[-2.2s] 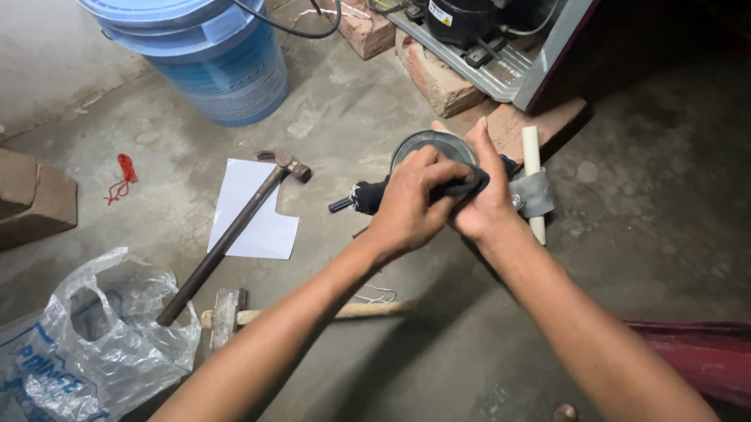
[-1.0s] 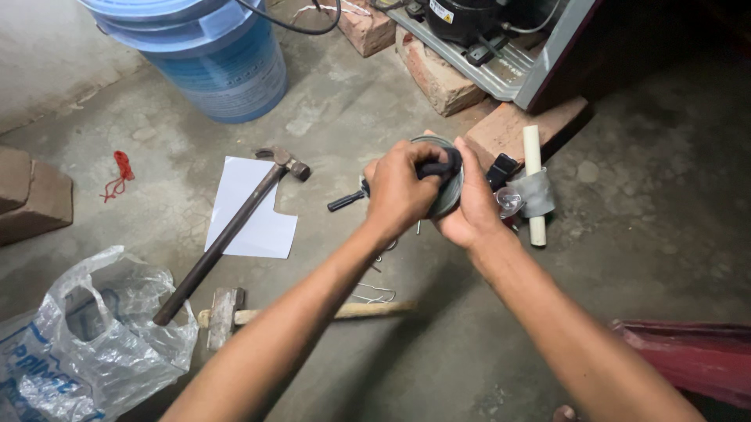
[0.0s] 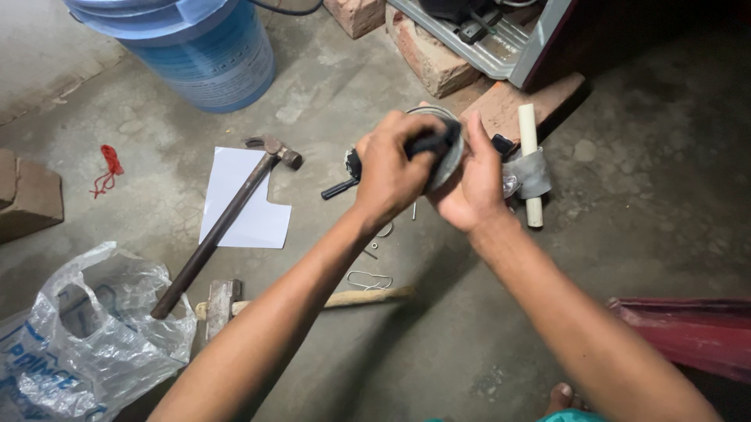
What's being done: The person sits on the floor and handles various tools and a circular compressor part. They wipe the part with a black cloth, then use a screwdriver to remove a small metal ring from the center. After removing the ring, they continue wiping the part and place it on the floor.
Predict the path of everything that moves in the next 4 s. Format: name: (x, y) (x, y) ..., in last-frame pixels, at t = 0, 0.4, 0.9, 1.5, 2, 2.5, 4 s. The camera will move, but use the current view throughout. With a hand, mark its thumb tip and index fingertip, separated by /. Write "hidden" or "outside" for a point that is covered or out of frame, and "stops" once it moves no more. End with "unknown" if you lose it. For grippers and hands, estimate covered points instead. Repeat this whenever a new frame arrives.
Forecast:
black cloth: (429, 143) (412, 127) (427, 140) (437, 143) (405, 147) (402, 143) (383, 239)
left hand: (430, 151)/(438, 130) (422, 129)/(415, 114) (427, 148)/(434, 131) (437, 165)/(456, 139) (399, 165)/(402, 144) (407, 147)/(402, 134) (435, 146)/(442, 128)
right hand: (471, 111)/(424, 102) (453, 121)/(422, 107) (456, 113)/(412, 107) (475, 105)/(420, 101) (474, 98)/(431, 95) (469, 105)/(424, 104) (467, 100)/(415, 111)

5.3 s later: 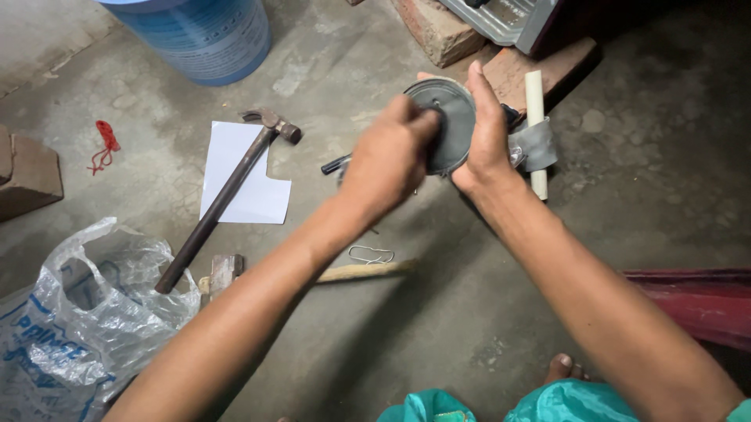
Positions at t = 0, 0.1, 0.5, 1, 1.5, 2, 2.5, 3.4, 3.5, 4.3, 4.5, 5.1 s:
round metal speaker: (440, 125) (436, 123) (438, 121) (441, 122) (450, 108) (418, 115) (416, 111) (426, 106) (425, 101) (418, 105) (427, 96) (415, 95)
black cloth: (429, 131) (440, 140) (430, 120) (394, 214) (400, 203) (378, 175) (392, 92) (398, 106) (391, 120) (389, 160) (386, 142) (365, 148)
left hand: (420, 141)/(434, 126) (428, 159)/(449, 142) (423, 121)/(432, 105) (431, 125)/(453, 88) (443, 158)/(437, 126) (386, 107)/(395, 102) (399, 88)/(402, 69) (422, 136)/(415, 128) (409, 119)/(402, 119) (396, 85)/(382, 55) (382, 74)/(361, 50) (382, 89)/(371, 64)
right hand: (481, 62)/(424, 73) (485, 65)/(426, 76) (477, 61)/(420, 72) (461, 77)/(433, 83) (484, 85)/(451, 82) (451, 88)/(428, 90) (453, 83)/(425, 78) (468, 88)/(438, 82) (467, 87)/(436, 79) (465, 91)/(436, 86) (480, 87)/(440, 77) (473, 91)/(420, 76)

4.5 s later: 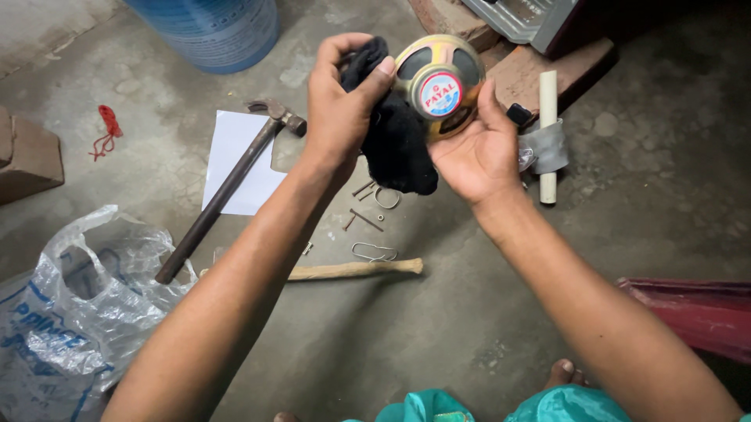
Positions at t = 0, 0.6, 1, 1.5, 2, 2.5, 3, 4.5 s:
round metal speaker: (437, 88) (425, 87) (437, 87) (431, 96) (433, 110) (433, 142) (442, 179) (392, 194)
black cloth: (393, 135) (372, 140) (392, 100) (383, 100) (391, 122) (372, 205) (344, 231) (321, 182)
left hand: (391, 64)/(370, 39) (390, 80)/(380, 53) (405, 90)/(401, 59) (385, 87)/(391, 60) (395, 121)/(400, 99) (392, 162)/(400, 147) (404, 244)/(415, 233) (372, 182)/(369, 164)
right hand: (492, 79)/(451, 68) (486, 83)/(430, 67) (496, 70)/(432, 72) (484, 82)/(428, 77) (483, 87)/(433, 89) (464, 110)/(428, 119) (465, 152)/(448, 157) (393, 194)/(402, 157)

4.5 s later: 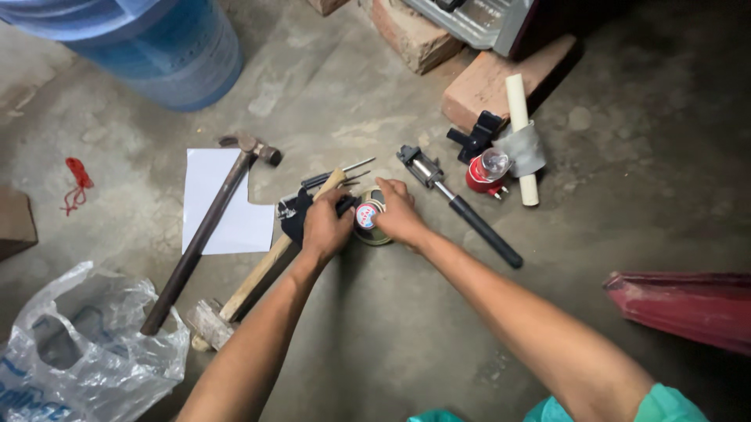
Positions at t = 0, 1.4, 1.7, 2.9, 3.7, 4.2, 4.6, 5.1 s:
round metal speaker: (373, 217) (381, 207) (380, 214) (376, 218) (399, 248) (393, 239) stops
black cloth: (299, 215) (315, 223) (312, 222) (294, 213) (310, 223) (312, 225) (311, 225) (332, 206)
left hand: (350, 209)/(346, 192) (378, 221)/(385, 211) (376, 224)/(379, 216) (349, 204)/(345, 198) (365, 233)/(376, 204) (371, 242)/(370, 233) (363, 225)/(362, 222) (330, 182)/(335, 182)
right hand: (374, 217)/(379, 179) (390, 224)/(381, 195) (386, 227)/(380, 199) (375, 234)/(378, 199) (413, 263)/(384, 240) (396, 257)/(388, 219) (393, 257)/(386, 216) (391, 253)/(383, 221)

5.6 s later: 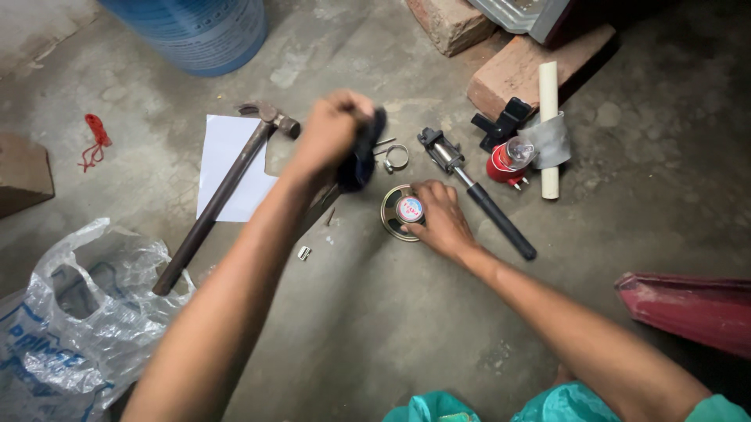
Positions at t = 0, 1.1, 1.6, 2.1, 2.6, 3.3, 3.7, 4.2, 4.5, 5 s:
round metal speaker: (407, 212) (407, 208) (406, 210) (406, 207) (405, 205) (405, 207) (404, 207) (404, 205) (398, 170) (431, 131)
black cloth: (361, 152) (340, 204) (331, 215) (332, 210) (332, 210) (325, 213) (325, 211) (327, 212) (364, 196) (383, 135)
left hand: (363, 116)/(368, 116) (386, 213)/(392, 195) (375, 205)/(370, 196) (381, 208)/(382, 195) (387, 207)/(391, 194) (374, 203)/(379, 193) (373, 213)/(378, 204) (376, 202)/(376, 192) (367, 155)/(367, 147) (390, 100)/(395, 84)
right hand: (406, 229)/(413, 185) (404, 227)/(414, 188) (403, 228)/(413, 190) (412, 224)/(402, 183) (405, 222)/(404, 186) (406, 223)/(404, 189) (405, 224)/(406, 187) (400, 225)/(409, 189) (403, 175)/(421, 129) (436, 148)/(424, 83)

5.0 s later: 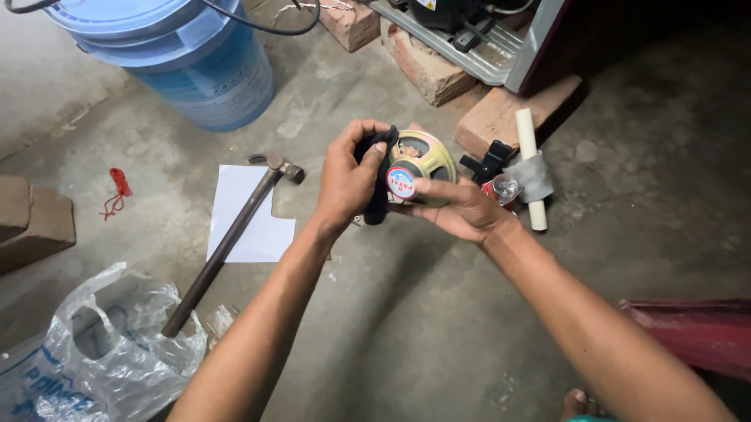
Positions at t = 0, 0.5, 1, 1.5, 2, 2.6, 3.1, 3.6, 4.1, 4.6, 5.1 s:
round metal speaker: (417, 170) (407, 215) (447, 221) (474, 188) (473, 187) (472, 185) (479, 173) (496, 135) (483, 70) outside outside
black cloth: (377, 176) (408, 137) (417, 140) (357, 236) (460, 199) (426, 234) (463, 223) (424, 207) (420, 173) outside outside
left hand: (382, 146)/(385, 133) (393, 153)/(408, 132) (419, 148)/(426, 131) (454, 214)/(479, 189) (462, 212)/(467, 199) (450, 170)/(448, 165) (461, 221)/(488, 194) (440, 144)/(437, 123) (425, 81)/(433, 66) outside outside
right hand: (420, 183)/(409, 131) (452, 144)/(402, 153) (450, 143)/(431, 170) (492, 114)/(469, 132) (491, 118)/(476, 132) (490, 111)/(476, 129) (507, 101)/(486, 120) (553, 39)/(518, 63) outside outside outside

